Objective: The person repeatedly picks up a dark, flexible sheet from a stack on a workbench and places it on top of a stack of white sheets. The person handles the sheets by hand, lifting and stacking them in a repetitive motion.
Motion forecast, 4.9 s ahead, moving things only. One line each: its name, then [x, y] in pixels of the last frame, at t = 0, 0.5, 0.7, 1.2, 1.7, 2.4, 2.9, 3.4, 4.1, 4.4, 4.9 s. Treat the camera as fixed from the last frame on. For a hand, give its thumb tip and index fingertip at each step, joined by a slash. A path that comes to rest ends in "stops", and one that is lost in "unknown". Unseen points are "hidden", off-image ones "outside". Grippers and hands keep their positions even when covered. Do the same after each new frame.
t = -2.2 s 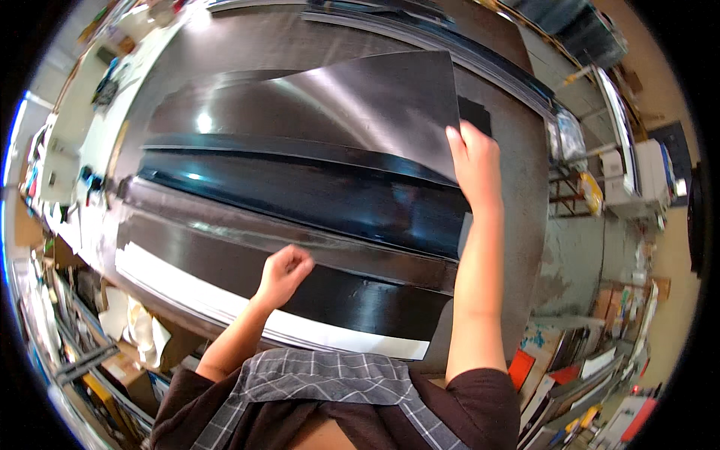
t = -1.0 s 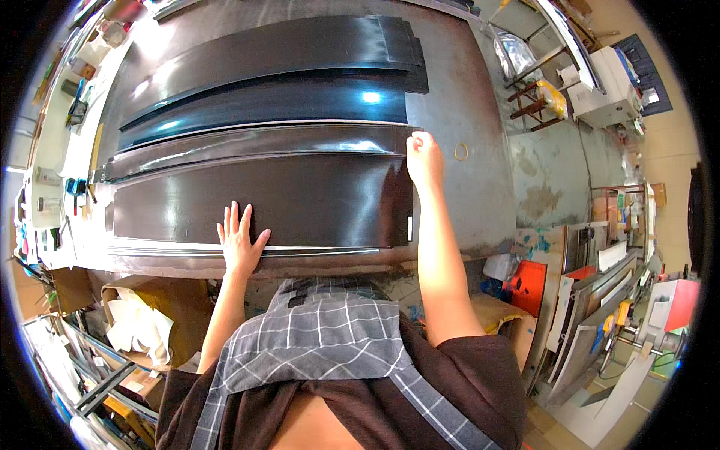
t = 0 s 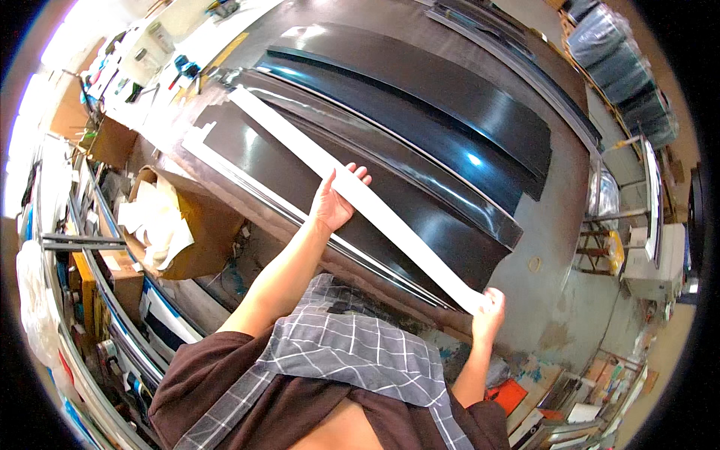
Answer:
narrow dark strip with white backing: [362, 197] [327, 188] [309, 185] [305, 179] [306, 184] [309, 185] [315, 191] [331, 205] [334, 207] [333, 208] [352, 222]
left hand: [332, 169]/[354, 166] [282, 150]/[285, 135] [261, 161]/[258, 155] [261, 172]/[248, 154] [259, 171]/[245, 146] [251, 162]/[241, 142] [242, 149]/[237, 141] [241, 148]/[232, 138] [238, 147]/[230, 138] [303, 179]/[298, 175] [356, 222]/[336, 216]
right hand: [484, 306]/[492, 291] [362, 214]/[370, 198] [338, 205]/[342, 203] [346, 204]/[349, 204] [344, 207]/[349, 208] [344, 206]/[349, 207] [383, 243]/[393, 244] [407, 256]/[420, 262] [402, 254]/[414, 258] [390, 244]/[402, 248] [457, 291]/[462, 292]

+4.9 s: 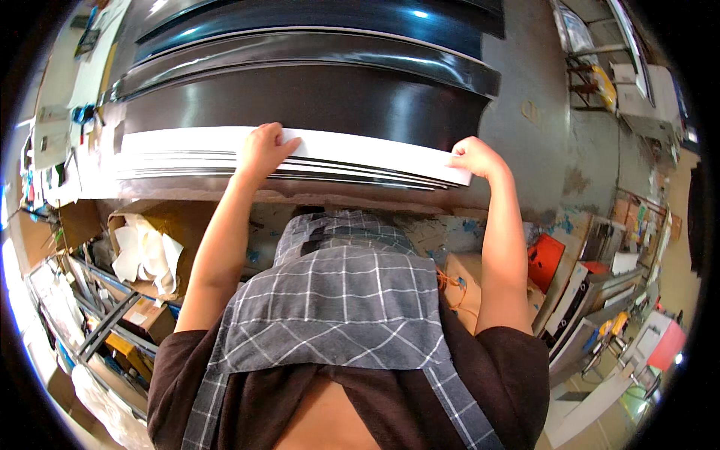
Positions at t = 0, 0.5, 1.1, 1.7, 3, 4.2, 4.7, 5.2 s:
wide dark flexible sheet: outside outside outside outside [302, 125] [294, 97] stops
narrow dark strip with white backing: [295, 143] [307, 144] [310, 145] [292, 154] hidden hidden hidden hidden
narrow dark strip with white backing: [304, 46] [304, 46] [304, 46] [304, 46] [304, 46] [304, 46] [290, 54] [317, 115]
left hand: [297, 142]/[274, 147] [293, 140]/[267, 148] [290, 141]/[265, 147] [282, 131]/[278, 142] [194, 134]/[196, 132] [319, 159]/[303, 127] [309, 136]/[299, 117] [216, 108]/[219, 96]
right hand: [445, 165]/[452, 165] [447, 164]/[457, 164] [464, 170]/[483, 176] outside [478, 146]/[482, 155] [473, 61]/[467, 62] [455, 123]/[454, 115] [498, 175]/[514, 156]

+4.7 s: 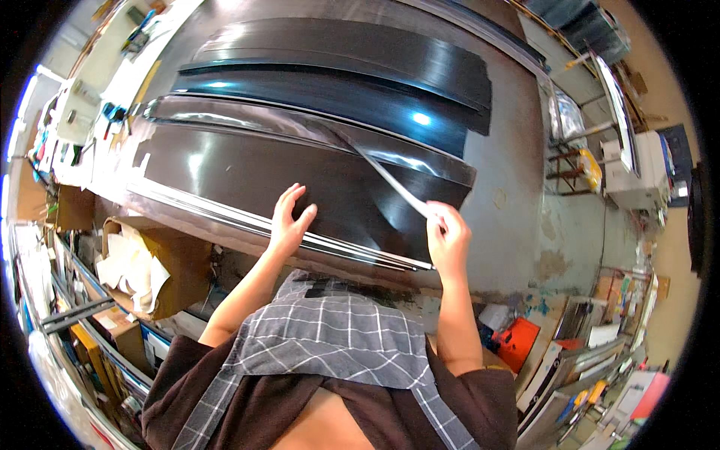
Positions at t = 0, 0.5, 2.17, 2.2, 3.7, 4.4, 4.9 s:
narrow dark strip with white backing: [304, 126] [294, 188] [230, 185] [230, 185] [255, 195] [266, 199] [293, 209]
left hand: [308, 207]/[302, 189] [234, 161]/[239, 151] [197, 189]/[181, 176] [197, 189]/[181, 176] [169, 172]/[161, 169] [252, 198]/[246, 197] [271, 207]/[253, 205]
right hand: [430, 212]/[431, 205] [470, 260]/[486, 242] [252, 186]/[256, 188] [252, 186]/[256, 188] [328, 214]/[341, 217] [315, 212]/[331, 216] [430, 249]/[436, 250]

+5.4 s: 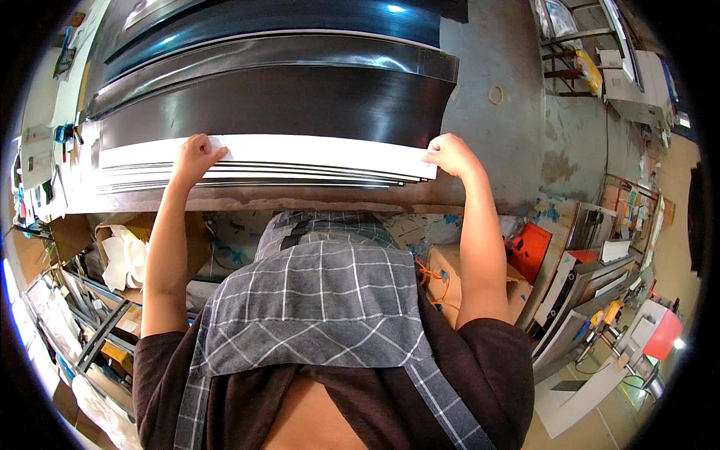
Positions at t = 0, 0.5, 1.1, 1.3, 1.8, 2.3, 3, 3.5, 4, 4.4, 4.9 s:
wide dark flexible sheet: outside outside outside outside outside outside [264, 125] [215, 104] stops
narrow dark strip with white backing: [268, 148] [271, 149] [246, 157] [246, 157] [246, 157] [246, 157] hidden hidden hidden hidden hidden
narrow dark strip with white backing: [276, 52] [276, 52] [276, 52] [276, 52] [276, 52] [276, 52] [276, 52] [276, 52] [276, 52] [250, 56] [276, 107]
left hand: [224, 150]/[203, 157] [221, 150]/[201, 157] [210, 144]/[205, 154] [209, 139]/[207, 148] [213, 104]/[211, 109] [277, 22]/[284, 25] [162, 150]/[158, 150] [251, 148]/[226, 126] [254, 147]/[228, 125] [258, 146]/[232, 124] [185, 123]/[207, 101]
right hand: [422, 160]/[433, 160] [428, 164]/[447, 165] outside outside outside outside [446, 163]/[444, 160] [446, 79]/[437, 80] [426, 46]/[423, 50] [424, 57]/[425, 54] [453, 165]/[462, 146]

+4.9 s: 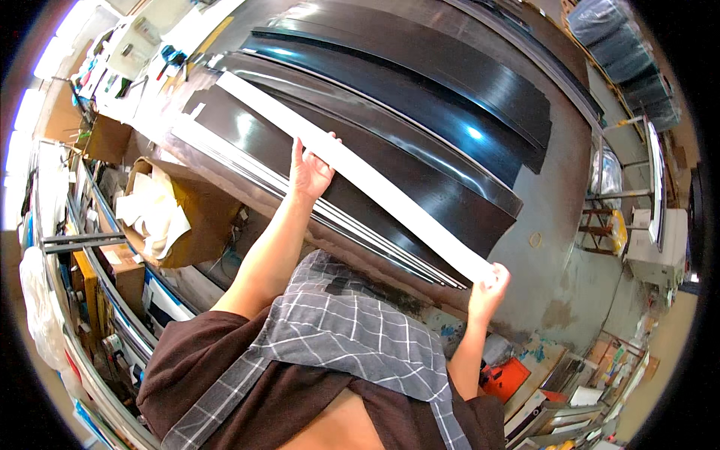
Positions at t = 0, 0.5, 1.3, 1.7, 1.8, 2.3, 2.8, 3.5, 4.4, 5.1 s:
narrow dark strip with white backing: [354, 169] [333, 168] [282, 156] [281, 155] [282, 156] [283, 157] [283, 156] [297, 165] [308, 172] [319, 177]
left hand: [299, 141]/[324, 136] [274, 126]/[274, 112] [247, 152]/[233, 133] [243, 149]/[228, 130] [243, 149]/[228, 130] [238, 144]/[222, 126] [234, 140]/[220, 125] [221, 130]/[218, 124] [224, 131]/[216, 122] [229, 130]/[224, 122]
right hand: [484, 280]/[496, 268] [370, 188]/[383, 172] [305, 167]/[310, 167] [307, 169]/[310, 169] [308, 169]/[311, 170] [309, 169]/[311, 169] [309, 169]/[311, 169] [372, 209]/[381, 212] [372, 206]/[382, 209] [368, 205]/[378, 209]

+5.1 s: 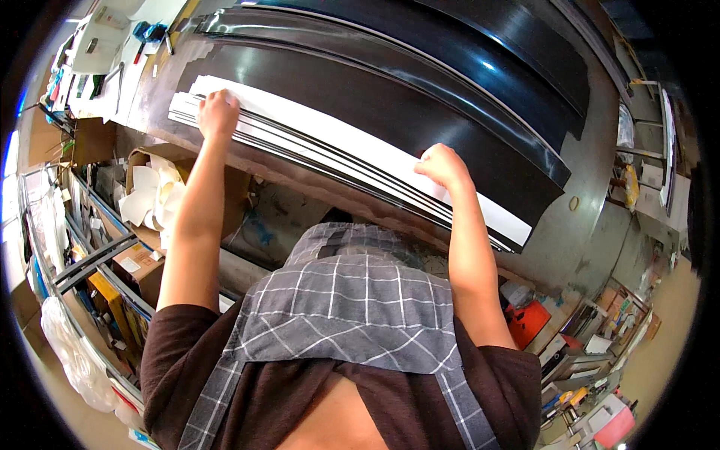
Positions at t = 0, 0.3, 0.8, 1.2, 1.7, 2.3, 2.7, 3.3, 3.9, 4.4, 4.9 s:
wide dark flexible sheet: [518, 28] [518, 28] [518, 28] [518, 28] [518, 28] [518, 28] [518, 28] [509, 10] [459, 99] [414, 144] [414, 144]
narrow dark strip with white backing: [360, 142] [371, 149] [405, 168] [421, 177] [423, 179] [405, 170] [405, 170] [405, 170] [405, 170] hidden hidden
left hand: [238, 99]/[229, 91] [369, 154]/[356, 152] [374, 159]/[351, 152] [369, 155]/[346, 151] [365, 153]/[342, 149] [360, 150]/[344, 153] [371, 137]/[361, 142] [449, 122]/[440, 125] [329, 58]/[337, 54] [357, 151]/[337, 121] [408, 187]/[405, 152]
right hand: [419, 171]/[428, 174] [414, 169]/[420, 169] [507, 227]/[511, 229] [505, 226]/[512, 229] [503, 228]/[512, 230] [588, 147]/[577, 144] [593, 103]/[581, 101] [596, 86]/[599, 84] [574, 231]/[572, 235] [537, 207]/[534, 211] [549, 153]/[542, 152]

